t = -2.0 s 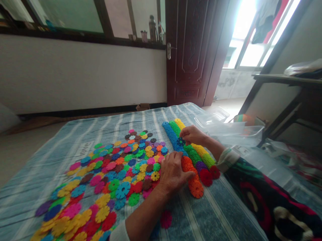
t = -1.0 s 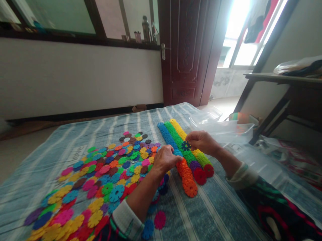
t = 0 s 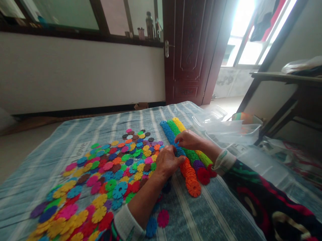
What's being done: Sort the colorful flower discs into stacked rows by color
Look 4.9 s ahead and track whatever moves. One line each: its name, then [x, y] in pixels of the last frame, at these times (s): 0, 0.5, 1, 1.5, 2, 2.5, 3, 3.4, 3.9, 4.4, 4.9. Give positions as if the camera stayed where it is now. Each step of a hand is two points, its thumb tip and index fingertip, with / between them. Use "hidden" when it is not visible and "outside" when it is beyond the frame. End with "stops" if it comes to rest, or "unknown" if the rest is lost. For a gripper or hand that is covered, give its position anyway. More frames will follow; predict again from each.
row of orange flower discs: [190, 177] [190, 177] [187, 169] [187, 168] [186, 167] [186, 166] [186, 170] [185, 173] [184, 181] stops
left hand: [184, 157]/[177, 154] [172, 158]/[175, 153] [173, 156]/[175, 150] [177, 154]/[175, 145] [177, 153]/[177, 150] [178, 154]/[178, 151] [180, 159]/[180, 156] [131, 186]/[135, 190] [119, 200]/[123, 189] [120, 195]/[121, 188] [118, 196]/[117, 188]
right hand: [180, 144]/[174, 145] [190, 160]/[188, 163] [195, 187]/[190, 186] [195, 186]/[190, 188] [193, 183]/[189, 189] [191, 181]/[189, 187] [194, 184]/[191, 191] [193, 190]/[193, 196] [184, 173]/[185, 175] [177, 163]/[180, 156] [178, 163]/[181, 158]

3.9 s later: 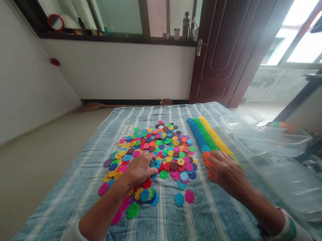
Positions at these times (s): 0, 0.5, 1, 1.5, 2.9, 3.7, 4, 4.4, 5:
light blue flower disc: [155, 164] [155, 162] [155, 162] [159, 155] [204, 150] hidden hidden hidden hidden
row of orange flower discs: [208, 164] [208, 164] [208, 164] [208, 164] [214, 169] [214, 168] [212, 166] [212, 166] [214, 171]
left hand: [154, 170]/[155, 163] [155, 166]/[154, 162] [154, 166]/[153, 161] [161, 154]/[156, 157] [199, 150]/[205, 151] [198, 151]/[203, 154] [200, 161]/[205, 157] [203, 162]/[207, 163] [204, 169]/[206, 169]
right hand: [208, 163]/[209, 165] [201, 154]/[204, 149] [201, 154]/[205, 151] [203, 154]/[205, 150] [203, 154]/[206, 151] [204, 156]/[208, 152] [210, 177]/[213, 163] [209, 179]/[212, 161] [209, 181]/[206, 162]

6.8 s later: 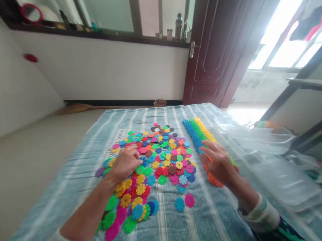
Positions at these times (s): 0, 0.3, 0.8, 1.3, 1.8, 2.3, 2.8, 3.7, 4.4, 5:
blue flower disc: [143, 161] [156, 150] [176, 148] [194, 146] [198, 145] hidden hidden hidden hidden hidden
left hand: [140, 161]/[139, 161] [155, 152]/[152, 156] [185, 146]/[186, 148] [191, 143]/[192, 145] [196, 141]/[198, 144] [196, 147]/[195, 148] [196, 148]/[196, 149] [148, 162]/[148, 158] [135, 170]/[137, 170] [121, 155]/[119, 160]
right hand: [203, 154]/[199, 153] [207, 150]/[204, 147] [196, 152]/[200, 147] [197, 152]/[200, 146] [198, 152]/[201, 146] [199, 152]/[201, 146] [199, 152]/[201, 146] [196, 157]/[198, 150] [171, 197]/[166, 197] [187, 171]/[186, 177]

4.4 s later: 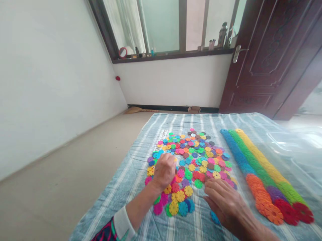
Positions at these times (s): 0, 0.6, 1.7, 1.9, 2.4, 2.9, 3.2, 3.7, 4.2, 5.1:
light blue flower disc: hidden [166, 146] [246, 163] [246, 165] [248, 167] hidden hidden hidden hidden hidden
row of orange flower discs: [262, 198] [262, 198] [257, 189] [257, 189] [258, 190] [257, 183] [254, 174] hidden hidden [262, 194]
left hand: [174, 162]/[175, 163] [165, 147]/[163, 151] [241, 162]/[242, 165] [241, 162]/[241, 166] [243, 166]/[244, 171] [237, 165]/[238, 163] [241, 163]/[240, 161] [239, 165]/[242, 168] [179, 152]/[178, 150] [181, 162]/[183, 159]
right hand: [208, 196]/[203, 194] [226, 178]/[224, 184] [247, 175]/[249, 170] [247, 175]/[249, 170] [248, 175]/[251, 171] [250, 183]/[253, 172] [248, 189]/[247, 171] [245, 189]/[243, 175] [241, 195]/[242, 180] [223, 193]/[223, 179]

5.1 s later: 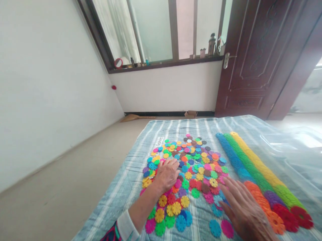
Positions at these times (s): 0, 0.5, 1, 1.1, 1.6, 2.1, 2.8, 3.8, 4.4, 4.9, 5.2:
pile of mixed-color flower discs: [185, 177] [185, 177] [185, 173] [185, 173] [184, 172] [185, 171] [184, 169] [184, 173] [185, 175] [183, 174] [181, 177]
left hand: [178, 171]/[180, 167] [189, 158]/[188, 151] [197, 163]/[196, 156] [202, 164]/[200, 156] [208, 165]/[203, 156] [202, 158]/[196, 153] [219, 166]/[216, 156] [199, 175]/[195, 162] [201, 190]/[199, 175] [214, 211]/[209, 188] [191, 204]/[179, 182]
right hand: [222, 202]/[221, 187] [222, 202]/[219, 191] [222, 202]/[219, 192] [222, 202]/[219, 192] [222, 202]/[219, 193] [223, 201]/[218, 194] [223, 202]/[218, 194] [232, 198]/[226, 190] [241, 196]/[231, 186] [246, 197]/[233, 184] [242, 202]/[231, 193]

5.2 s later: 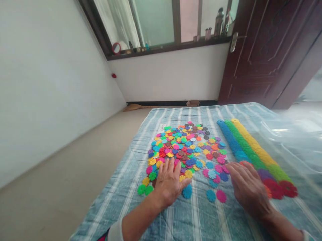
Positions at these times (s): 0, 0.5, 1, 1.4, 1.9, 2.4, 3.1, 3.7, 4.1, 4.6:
row of orange flower discs: [254, 174] [254, 174] [254, 174] [254, 174] [254, 174] [254, 174] [253, 171] [251, 169] [249, 167] [249, 162]
left hand: [190, 178]/[180, 161] [179, 173]/[171, 160] [201, 203]/[193, 179] [207, 218]/[203, 189] [196, 194]/[194, 178] [213, 186]/[218, 175] [247, 180]/[246, 162] [241, 176]/[250, 170] [243, 176]/[252, 173] [246, 177]/[250, 176]
right hand: [234, 176]/[225, 168] [233, 178]/[225, 171] [232, 180]/[224, 172] [231, 179]/[224, 173] [230, 179]/[223, 173] [269, 153]/[259, 147] [265, 181]/[266, 180] [255, 181]/[259, 178] [254, 182]/[258, 176] [252, 170]/[245, 156]

